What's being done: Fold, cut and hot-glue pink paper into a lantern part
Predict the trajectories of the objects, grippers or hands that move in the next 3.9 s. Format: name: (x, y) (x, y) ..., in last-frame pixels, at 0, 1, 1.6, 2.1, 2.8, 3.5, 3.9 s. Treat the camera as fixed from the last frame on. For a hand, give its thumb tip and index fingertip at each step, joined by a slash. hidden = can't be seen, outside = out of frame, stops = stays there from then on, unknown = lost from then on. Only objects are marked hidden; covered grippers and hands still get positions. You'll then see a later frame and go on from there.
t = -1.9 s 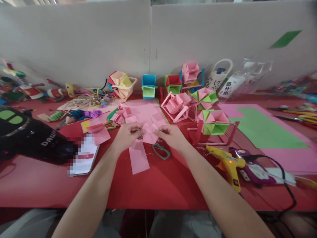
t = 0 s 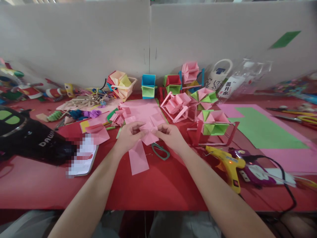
folded pink paper piece: (150, 134) (150, 138) (147, 138) (146, 139) (148, 135) (142, 130) (140, 132)
left hand: (148, 131)/(147, 125) (153, 135)/(151, 132) (148, 132)/(146, 134) (146, 131)/(144, 135) (148, 131)/(145, 127) (139, 125)/(137, 121) (139, 126)/(137, 124)
right hand: (151, 131)/(156, 135) (153, 129)/(154, 135) (150, 132)/(155, 139) (151, 134)/(153, 139) (153, 129)/(158, 137) (149, 135)/(150, 140) (157, 139)/(156, 135)

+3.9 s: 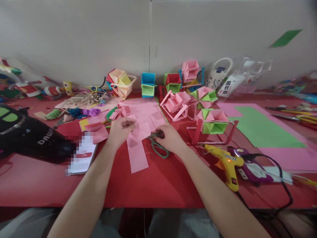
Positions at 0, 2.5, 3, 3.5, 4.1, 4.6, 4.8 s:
folded pink paper piece: (140, 131) (145, 142) (147, 140) (146, 137) (147, 134) (149, 139) (151, 140)
green-handled scissors: (157, 143) (165, 132) stops
left hand: (139, 124)/(137, 122) (146, 135)/(147, 135) (148, 133)/(150, 132) (144, 133)/(148, 128) (145, 131)/(146, 127) (149, 134)/(150, 129) (150, 135)/(151, 131)

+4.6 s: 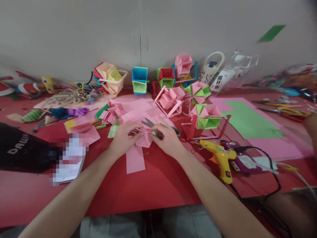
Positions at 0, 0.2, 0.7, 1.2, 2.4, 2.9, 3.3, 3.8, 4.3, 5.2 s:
left hand: (143, 133)/(144, 128) (144, 134)/(145, 130) (142, 137)/(144, 137) (141, 139)/(145, 139) (141, 139)/(144, 138) (145, 132)/(142, 126) (146, 134)/(148, 133) (146, 137)/(150, 130) (150, 135)/(153, 134) (144, 129)/(145, 131)
right hand: (151, 134)/(149, 133) (152, 134)/(151, 137) (154, 137)/(146, 135) (150, 139)/(146, 139) (151, 139)/(146, 139) (153, 130)/(153, 131) (153, 129)/(154, 131) (155, 130)/(153, 129) (153, 134)/(151, 135) (150, 138)/(144, 137)

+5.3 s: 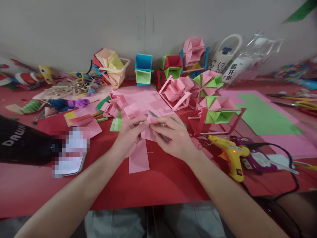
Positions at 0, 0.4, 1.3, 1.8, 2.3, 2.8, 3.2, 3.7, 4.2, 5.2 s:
folded pink paper piece: (148, 130) (152, 126) (137, 119) (134, 117) (149, 128) (148, 132) (148, 131) (148, 134) (150, 144) (149, 144)
left hand: (150, 122)/(150, 123) (147, 127)/(148, 119) (138, 118)/(137, 116) (136, 116)/(135, 108) (150, 127)/(149, 125) (150, 129)/(145, 128) (148, 129)/(139, 128) (145, 132)/(148, 124) (145, 137)/(147, 137) (142, 137)/(144, 137)
right hand: (155, 132)/(149, 129) (162, 123)/(160, 117) (169, 133)/(171, 129) (166, 127)/(169, 121) (159, 125)/(159, 123) (155, 128)/(152, 124) (155, 128)/(154, 126) (154, 130)/(150, 131) (154, 136)/(149, 138) (157, 137)/(145, 137)

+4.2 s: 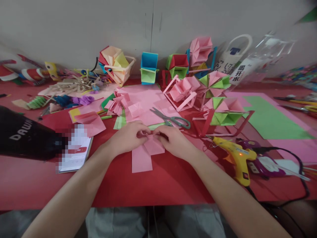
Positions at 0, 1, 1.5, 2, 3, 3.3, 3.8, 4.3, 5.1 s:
left hand: (149, 137)/(151, 137) (146, 137)/(149, 136) (146, 136)/(147, 133) (145, 136)/(146, 134) (145, 137)/(149, 137) (148, 140)/(150, 140) (147, 143)/(147, 147) (149, 139)/(148, 142) (149, 139)/(148, 136)
right hand: (159, 136)/(154, 137) (161, 137)/(150, 137) (160, 138)/(149, 138) (161, 138)/(147, 137) (156, 136)/(152, 138) (156, 139)/(156, 141) (157, 144)/(154, 148) (159, 144)/(156, 151) (154, 141)/(157, 134)

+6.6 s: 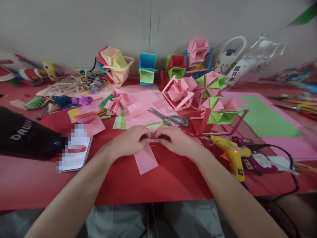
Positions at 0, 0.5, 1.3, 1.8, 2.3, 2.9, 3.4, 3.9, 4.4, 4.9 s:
folded pink paper piece: (152, 138) (152, 136) (153, 136) (155, 136) (156, 138) (156, 134) (161, 134) (133, 98) (147, 137) (151, 133)
left hand: (148, 139)/(148, 143) (145, 137)/(145, 140) (144, 138)/(150, 142) (145, 145)/(147, 148) (149, 151)/(151, 147) (151, 144)/(151, 148) (152, 141)/(158, 139) (143, 103)/(142, 92) (140, 104)/(140, 106) (151, 140)/(150, 134)
right hand: (159, 139)/(156, 142) (160, 137)/(157, 140) (161, 140)/(155, 144) (166, 146)/(164, 148) (165, 148)/(153, 144) (167, 145)/(158, 144) (166, 129)/(161, 128) (174, 128)/(176, 128) (170, 126)/(173, 124) (168, 121)/(170, 116)

